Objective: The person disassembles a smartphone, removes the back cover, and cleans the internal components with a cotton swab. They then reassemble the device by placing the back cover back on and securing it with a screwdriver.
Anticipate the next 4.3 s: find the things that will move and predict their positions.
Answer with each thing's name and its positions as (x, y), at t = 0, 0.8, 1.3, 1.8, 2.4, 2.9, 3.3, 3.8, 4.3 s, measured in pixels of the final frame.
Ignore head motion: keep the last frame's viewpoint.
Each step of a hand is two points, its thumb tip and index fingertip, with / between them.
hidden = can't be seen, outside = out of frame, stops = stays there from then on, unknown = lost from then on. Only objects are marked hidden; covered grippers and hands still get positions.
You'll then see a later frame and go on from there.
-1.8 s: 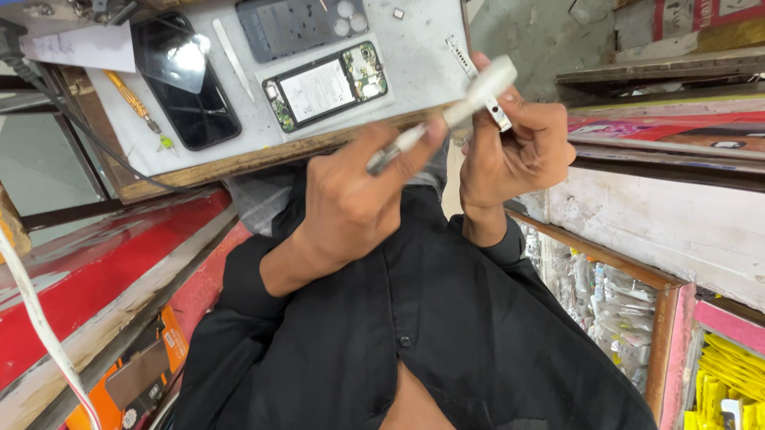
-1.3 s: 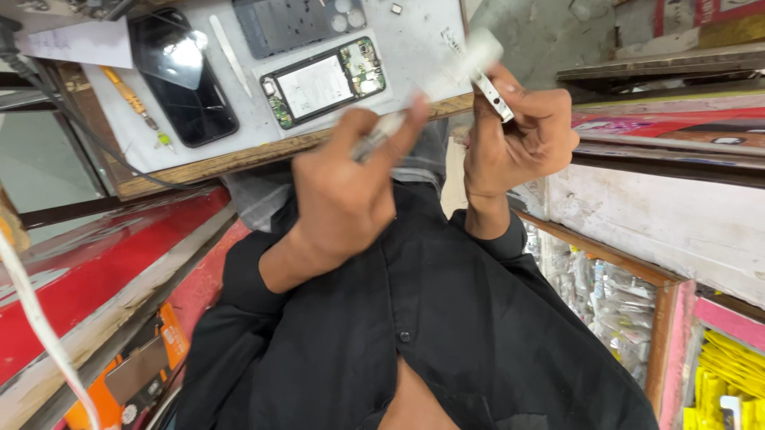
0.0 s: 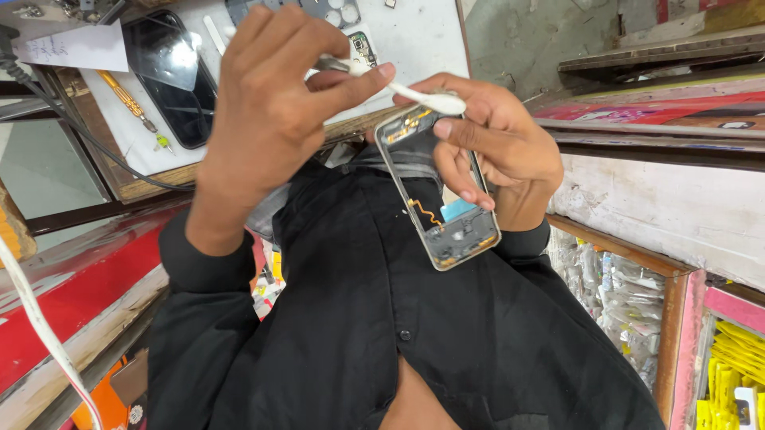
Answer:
white toothbrush: (392, 85) (358, 141) (377, 107) (368, 68) (341, 91) (332, 66) (297, 48) (313, 20) (382, 35)
hollow phone mid-frame: (438, 188) (457, 203) (471, 161) (467, 157) (474, 124) (476, 104) (445, 93) (435, 65) (453, 62)
left hand: (336, 78)/(386, 76) (297, 138)/(360, 129) (317, 108)/(365, 97) (294, 71)/(354, 64) (277, 85)/(335, 80) (273, 80)/(319, 58) (364, 48)/(363, 37) (356, 3)/(341, 13) (330, 62)/(369, 7)
right hand: (442, 124)/(403, 104) (420, 139)/(388, 168) (432, 96)/(401, 133) (425, 69)/(395, 105) (426, 46)/(397, 83) (459, 26)/(458, 45) outside/(465, 48) (480, 7)/(409, 3) outside

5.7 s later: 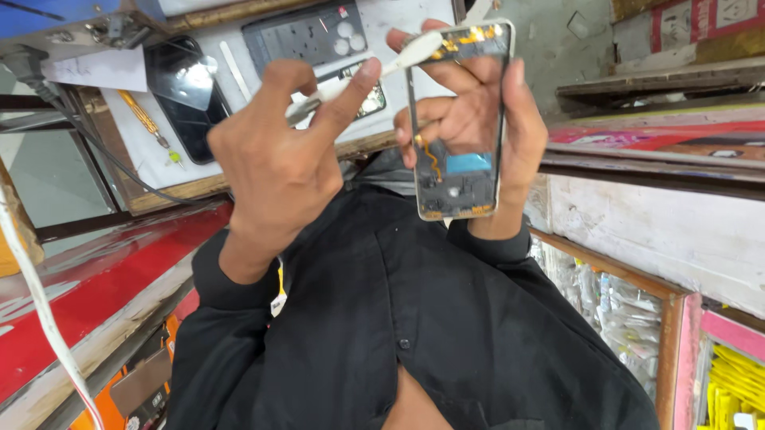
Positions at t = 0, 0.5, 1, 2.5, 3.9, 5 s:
white toothbrush: (366, 78) (380, 79) (419, 93) (327, 66) hidden hidden
hollow phone mid-frame: (459, 122) (470, 129) (476, 131) (442, 66) (373, 15) (373, 15)
opened phone body with battery and screen: (347, 98) (347, 98) (347, 98) (347, 98) (279, 62) (187, 38)
left hand: (321, 110)/(376, 63) (329, 106)/(393, 71) (366, 144)/(416, 89) (320, 91)/(325, 47) (211, 36)/(206, 19) (327, 126)/(300, 100)
right hand: (534, 54)/(436, 30) (522, 68)/(426, 42) (538, 87)/(451, 34) (493, 27)/(452, 6) (330, 114)/(295, 60) (353, 90)/(374, 78)

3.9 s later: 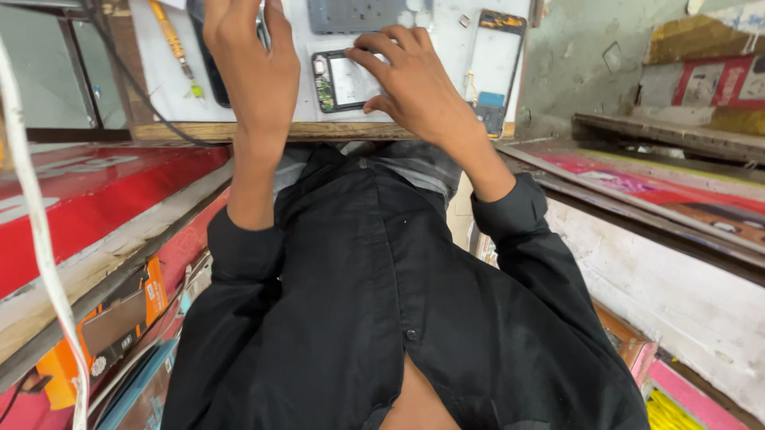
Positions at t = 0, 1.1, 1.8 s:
opened phone body with battery and screen: (365, 80) (353, 115) (348, 122)
left hand: (271, 1)/outside (390, 152)/(378, 128) (390, 168)/(383, 143)
right hand: (366, 108)/(348, 47) (417, 114)/(444, 110) (399, 167)/(427, 135)

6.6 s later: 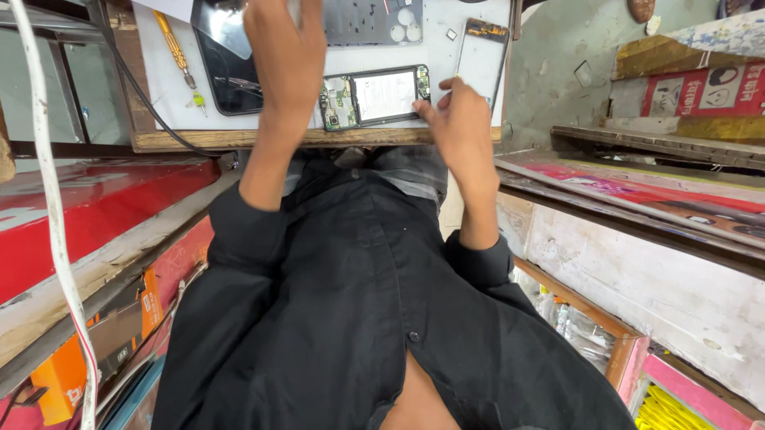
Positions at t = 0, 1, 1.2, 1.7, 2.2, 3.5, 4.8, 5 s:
white toothbrush: hidden (343, 43) (344, 42) (378, 59) (357, 25) (441, 67) (440, 63) (436, 56)
opened phone body with battery and screen: (375, 98) (386, 92) (387, 92) (394, 87) (392, 83) (479, 69) (477, 59) (473, 53)
left hand: outside/(318, 7) (354, 44)/(353, 36) (354, 46)/(353, 36) (394, 105)/(377, 48) (389, 73)/(381, 53) (412, 122)/(441, 61) (392, 125)/(445, 51) (390, 116)/(436, 48)
right hand: (420, 102)/(442, 87) (417, 102)/(435, 85) (418, 100)/(431, 84) (422, 95)/(436, 76) (444, 79)/(444, 60) (462, 57)/(484, 40) (460, 47)/(482, 26) (456, 42)/(478, 24)

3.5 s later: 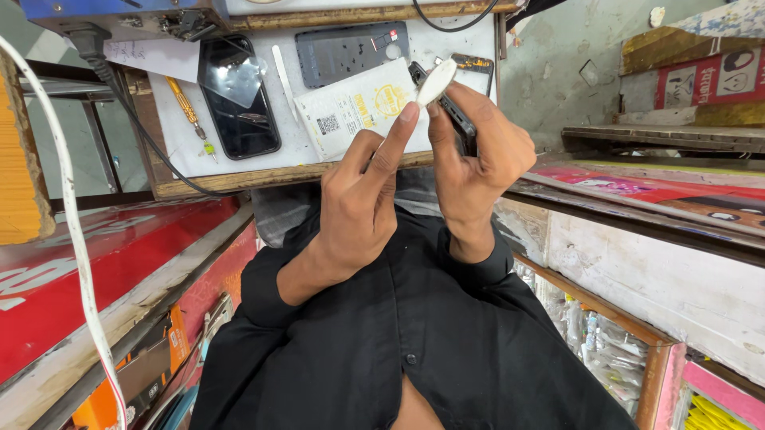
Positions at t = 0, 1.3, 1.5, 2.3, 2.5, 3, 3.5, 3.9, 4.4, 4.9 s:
white toothbrush: (412, 112) (412, 108) (407, 102) (354, 172) (405, 186) (430, 186) (416, 191) (423, 172) (435, 158) (416, 163)
opened phone body with battery and screen: (448, 110) (447, 100) (444, 93) (460, 131) (464, 135) (463, 144) (477, 126) (471, 116) (462, 117) (472, 121)
left hand: (394, 162)/(407, 110) (376, 166)/(410, 101) (374, 157)/(403, 98) (347, 183)/(336, 173) (384, 201)/(395, 187) (397, 205)/(426, 177) (389, 213)/(415, 187) (396, 195)/(423, 166) (398, 201)/(427, 158) (386, 200)/(415, 164)
right hand: (431, 100)/(449, 85) (431, 89)/(446, 71) (427, 85)/(444, 68) (441, 122)/(458, 101) (449, 152)/(465, 122) (453, 143)/(465, 118) (465, 118)/(485, 104) (464, 111)/(485, 95) stops

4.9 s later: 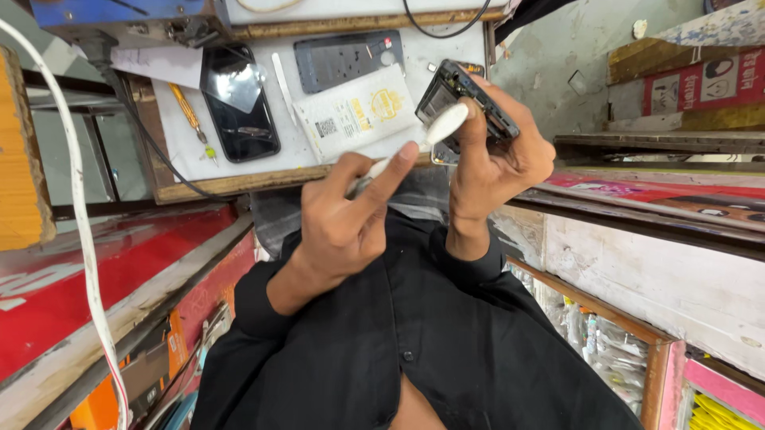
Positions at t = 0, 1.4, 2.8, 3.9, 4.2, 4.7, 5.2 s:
white toothbrush: (414, 148) (392, 125) (420, 164) hidden hidden hidden hidden
opened phone body with battery and screen: (466, 107) (432, 137) (462, 118) (470, 169) (445, 210) (444, 197) (432, 158)
left hand: (385, 187)/(412, 145) (365, 179)/(385, 129) (388, 194)/(418, 154) (335, 26)/(328, 11) (463, 305)/(466, 268) (443, 242)/(440, 215) (449, 224)/(439, 200)
right hand: (461, 101)/(478, 84) (452, 99)/(459, 86) (461, 116)/(476, 98) (477, 180)/(481, 155) (470, 286)/(487, 265) (479, 256)/(472, 226) (449, 247)/(469, 207)

